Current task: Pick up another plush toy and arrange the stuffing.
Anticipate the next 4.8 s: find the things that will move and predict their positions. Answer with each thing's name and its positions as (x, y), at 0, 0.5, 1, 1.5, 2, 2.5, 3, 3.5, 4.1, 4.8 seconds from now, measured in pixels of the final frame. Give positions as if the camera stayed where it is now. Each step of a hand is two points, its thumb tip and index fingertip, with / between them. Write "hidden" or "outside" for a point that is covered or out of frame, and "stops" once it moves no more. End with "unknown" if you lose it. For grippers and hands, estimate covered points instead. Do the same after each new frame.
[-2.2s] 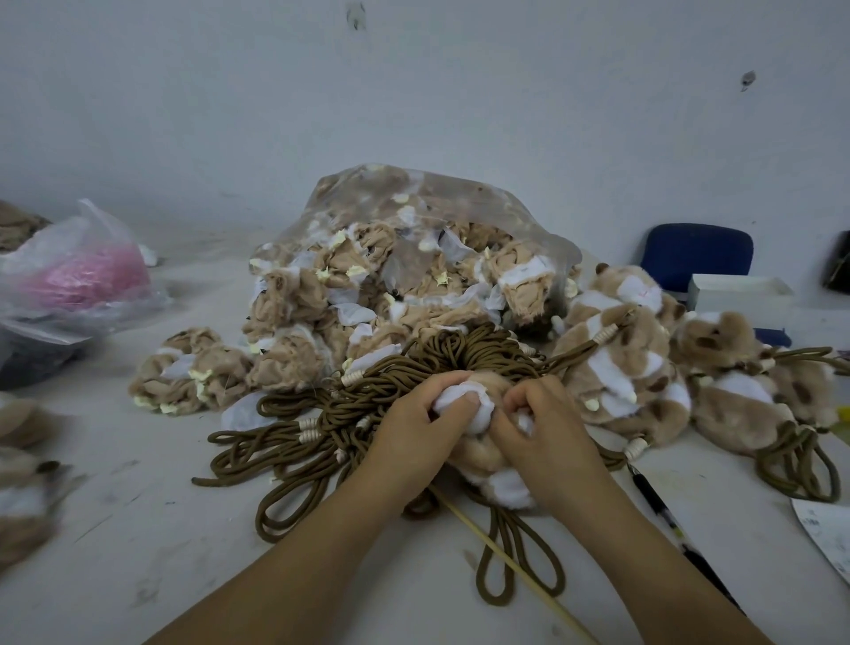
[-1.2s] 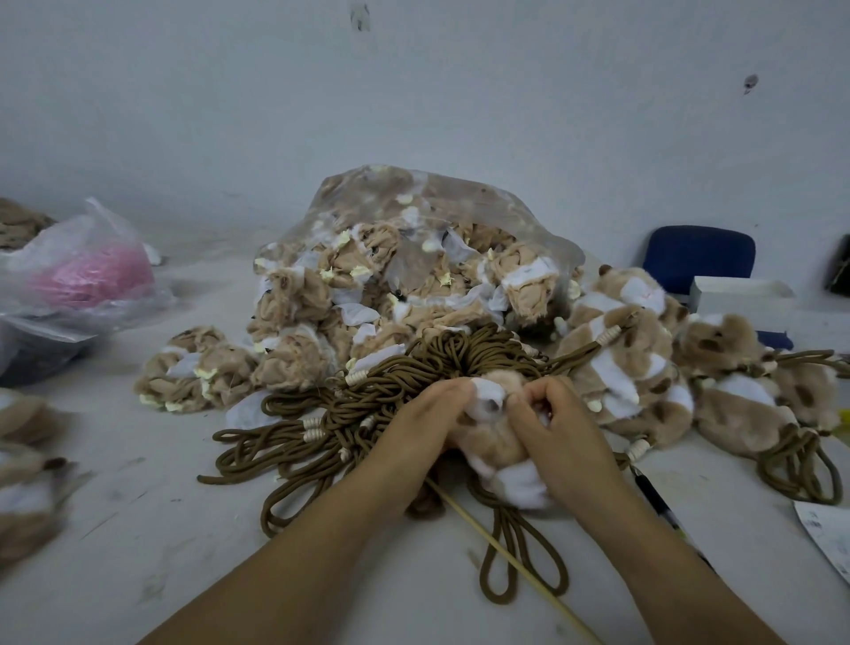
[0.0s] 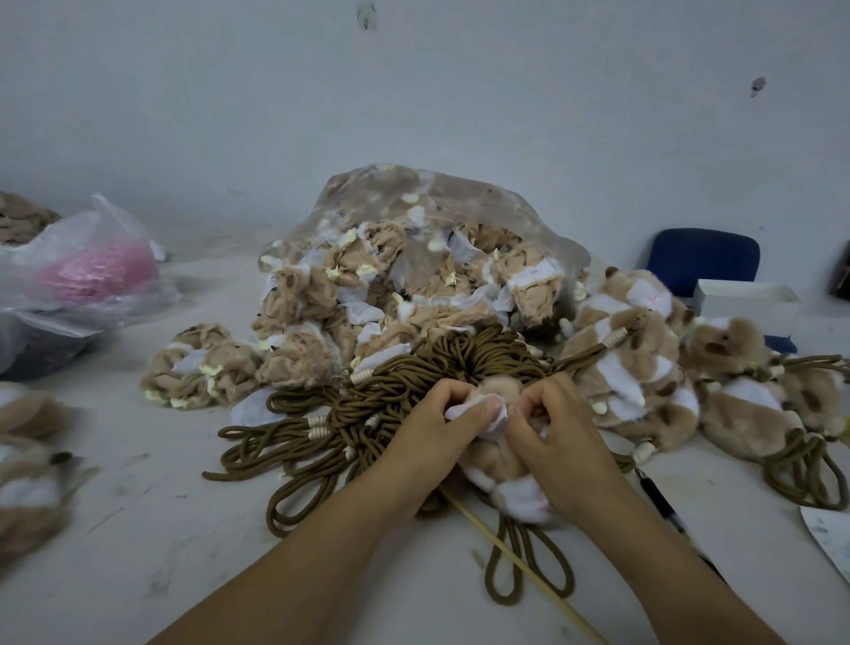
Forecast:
tan and white plush toy: (502, 448) (496, 456) (523, 435) (528, 439) (496, 448) (503, 455) (504, 443) (509, 460) (498, 427) (507, 433)
left hand: (497, 394)/(489, 404) (487, 411)/(464, 417) (507, 396)/(491, 395) (512, 413)/(488, 427) (463, 368)/(466, 403) (486, 380)/(476, 418) (488, 383)/(492, 407) (509, 397)/(498, 423) (493, 384)/(483, 389) (501, 398)/(497, 418)
right hand: (503, 408)/(522, 418) (495, 416)/(509, 427) (539, 384)/(529, 397) (543, 383)/(529, 394) (524, 394)/(527, 414) (497, 396)/(514, 421) (518, 384)/(510, 385) (503, 395)/(531, 409) (510, 387)/(522, 392) (510, 399)/(532, 405)

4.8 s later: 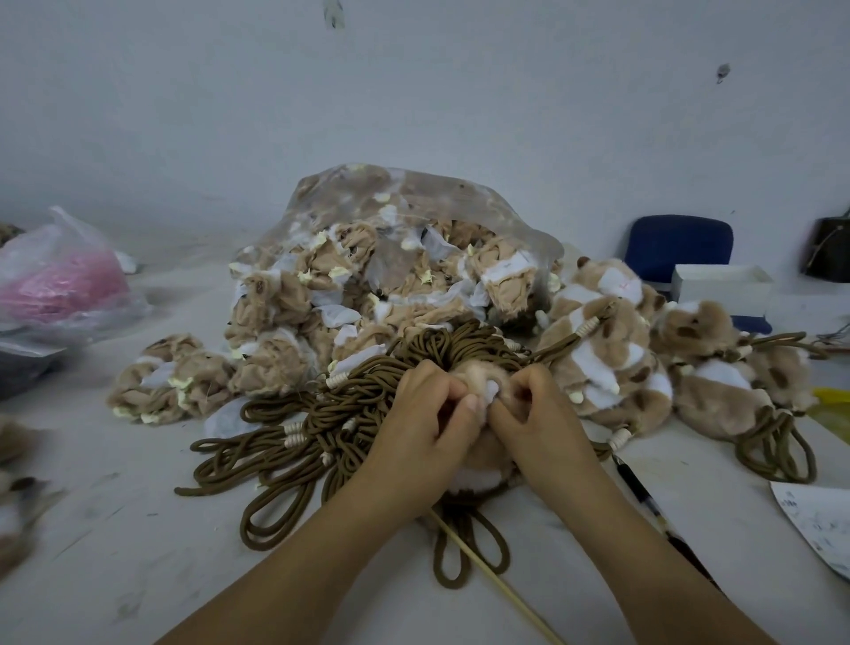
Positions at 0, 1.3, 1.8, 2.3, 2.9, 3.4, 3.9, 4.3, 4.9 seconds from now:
tan and white plush toy: (481, 430) (464, 432) (464, 443) (455, 401) (475, 413) (462, 407) (469, 395) (455, 422) (469, 418)
left hand: (472, 395)/(469, 415) (473, 386)/(453, 363) (470, 397)/(463, 383) (432, 377)/(414, 400) (487, 400)/(466, 382) (457, 387)/(442, 386) (444, 355)/(471, 391) (442, 363)/(478, 375) (482, 389)/(468, 351)
right hand: (483, 395)/(505, 400) (482, 381)/(490, 405) (459, 403)/(468, 425) (471, 389)/(494, 376) (488, 388)/(499, 392) (473, 388)/(483, 397) (507, 365)/(493, 351) (465, 407)/(462, 394) (474, 394)/(482, 411)

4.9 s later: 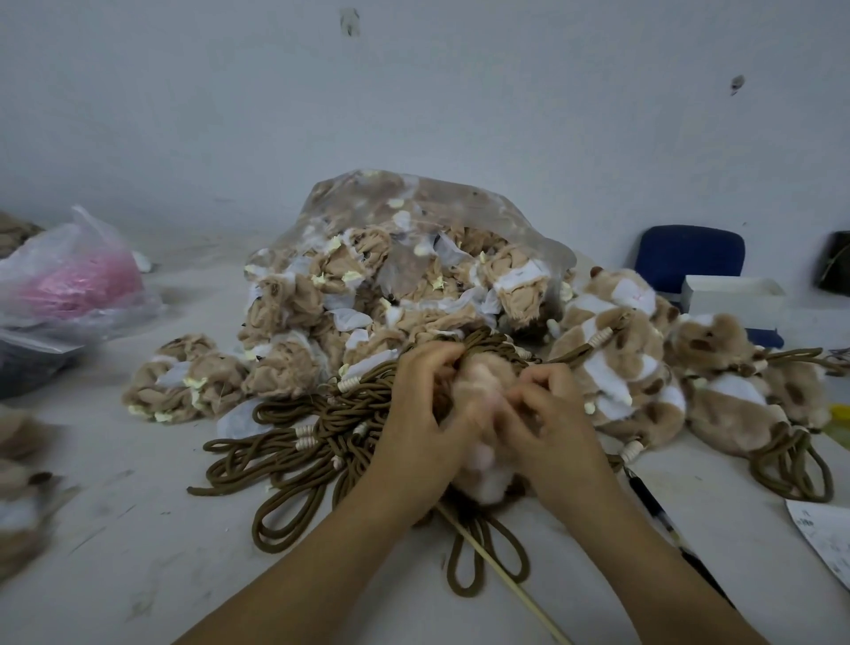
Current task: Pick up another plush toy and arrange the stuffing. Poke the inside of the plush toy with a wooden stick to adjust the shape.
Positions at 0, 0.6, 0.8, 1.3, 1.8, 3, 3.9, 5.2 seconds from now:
tan and white plush toy: (482, 426) (494, 422) (493, 442) (424, 391) (425, 413) (459, 444) (462, 450) (462, 472)
thin wooden stick: (498, 569) (498, 569) (498, 569) (476, 519) (551, 385) (539, 404) (539, 404) (519, 413)
left hand: (497, 397)/(483, 359) (499, 432)/(488, 369) (490, 417)/(500, 376) (408, 361)/(405, 340) (398, 382)/(425, 336) (460, 377)/(478, 356) (443, 368)/(473, 375) (407, 360)/(460, 406)
right hand: (486, 402)/(495, 418) (518, 371)/(489, 378) (503, 380)/(492, 389) (424, 507)/(438, 501) (529, 375)/(511, 373) (505, 394)/(487, 392) (506, 391)/(495, 395) (494, 407)/(502, 435)

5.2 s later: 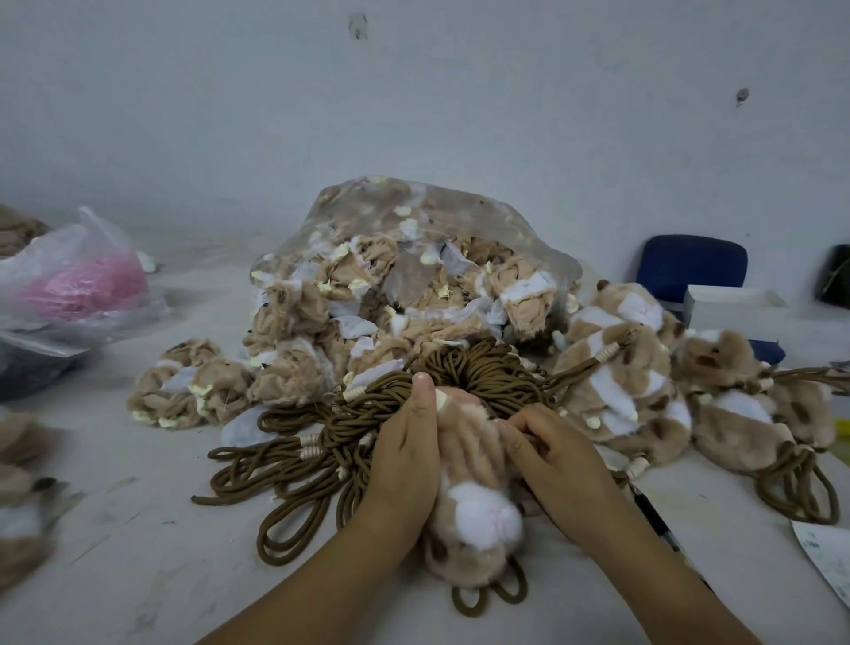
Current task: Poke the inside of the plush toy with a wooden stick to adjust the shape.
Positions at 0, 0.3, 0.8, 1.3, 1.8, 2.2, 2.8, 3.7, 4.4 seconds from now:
tan and white plush toy: (470, 489) (466, 509) (483, 472) (466, 474) (490, 494) (485, 495) (499, 481) (513, 500) (510, 487)
left hand: (418, 376)/(468, 421) (438, 373)/(486, 414) (444, 383)/(473, 405) (449, 371)/(482, 389) (470, 395)/(502, 411) (448, 397)/(480, 413) (480, 383)/(501, 410) (489, 399)/(522, 415) (475, 394)/(509, 400)
right hand: (504, 425)/(510, 452) (488, 432)/(496, 463) (506, 412)/(513, 451) (513, 417)/(518, 444) (493, 424)/(503, 463) (504, 426)/(518, 463) (505, 411)/(519, 448) (517, 430)/(530, 465) (533, 427)/(552, 465)

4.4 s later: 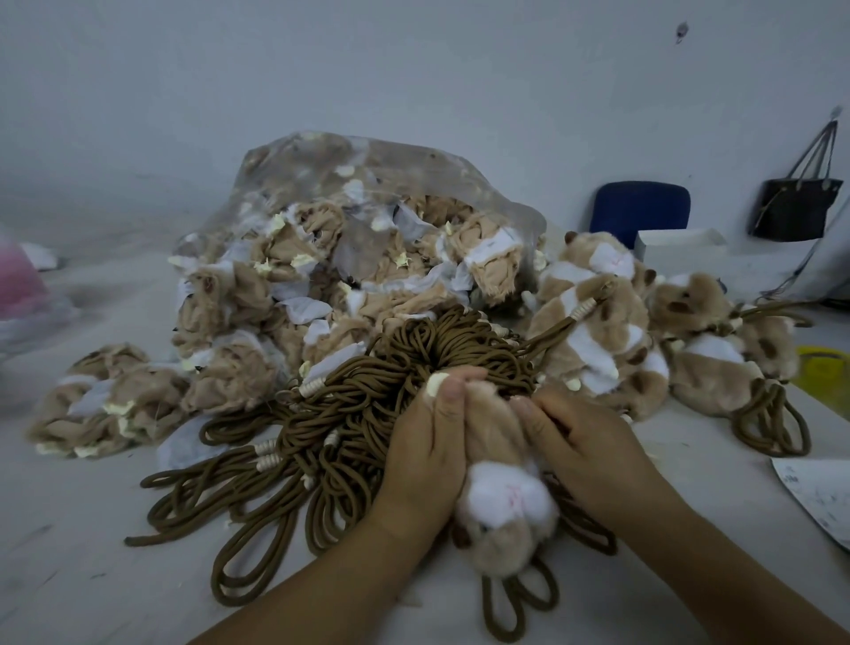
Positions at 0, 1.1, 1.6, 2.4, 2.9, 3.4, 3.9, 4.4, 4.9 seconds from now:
tan and white plush toy: (499, 476) (514, 448) (518, 448) (470, 413) (500, 415) stops
thin wooden stick: hidden (575, 407) (573, 406) (618, 377) (578, 369) (582, 387) (591, 382) stops
left hand: (451, 377)/(489, 378) (500, 391)/(497, 376) (516, 406)/(508, 378) (465, 377)/(469, 371) (525, 412)/(522, 402) (523, 411)/(507, 412) (507, 399)/(500, 400) (517, 404)/(501, 411) (523, 410)/(518, 421)
right hand: (519, 406)/(541, 443) (550, 398)/(549, 426) (548, 380)/(541, 420) (589, 366)/(606, 406) (526, 387)/(523, 408) (534, 389)/(544, 412) (537, 394)/(519, 397) (526, 406)/(534, 411) (534, 411)/(541, 410)

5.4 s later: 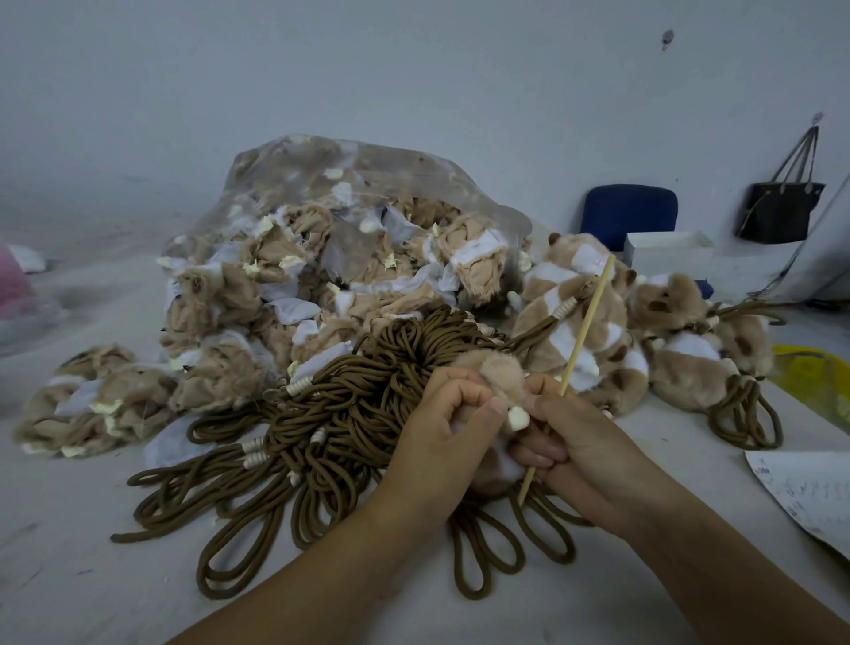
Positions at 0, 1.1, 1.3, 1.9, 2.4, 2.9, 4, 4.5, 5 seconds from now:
tan and white plush toy: (494, 419) (497, 416) (498, 416) (391, 339) (13, 533) stops
thin wooden stick: (566, 380) (564, 370) (567, 368) (610, 378) (596, 384) (573, 371) (557, 385) (536, 328) (541, 357)
inside-out tan plush toy: (220, 374) (220, 374) (220, 374) (220, 374) (220, 374) (220, 374) (242, 351) (469, 376) (492, 403)
left hand: (503, 403)/(503, 417) (507, 409)/(496, 400) (526, 421)/(507, 364) (348, 327)/(385, 324) (389, 363)/(400, 342) (279, 352)/(296, 334) (238, 326)/(249, 320) (451, 372)/(477, 369) (446, 361)/(476, 358)
right hand: (518, 400)/(528, 396) (513, 395)/(517, 406) (514, 384)/(519, 401) (565, 360)/(541, 373) (552, 374)/(538, 388) (526, 389)/(506, 425) (515, 397)/(497, 433) (504, 347)/(462, 371) (498, 400)/(500, 374)

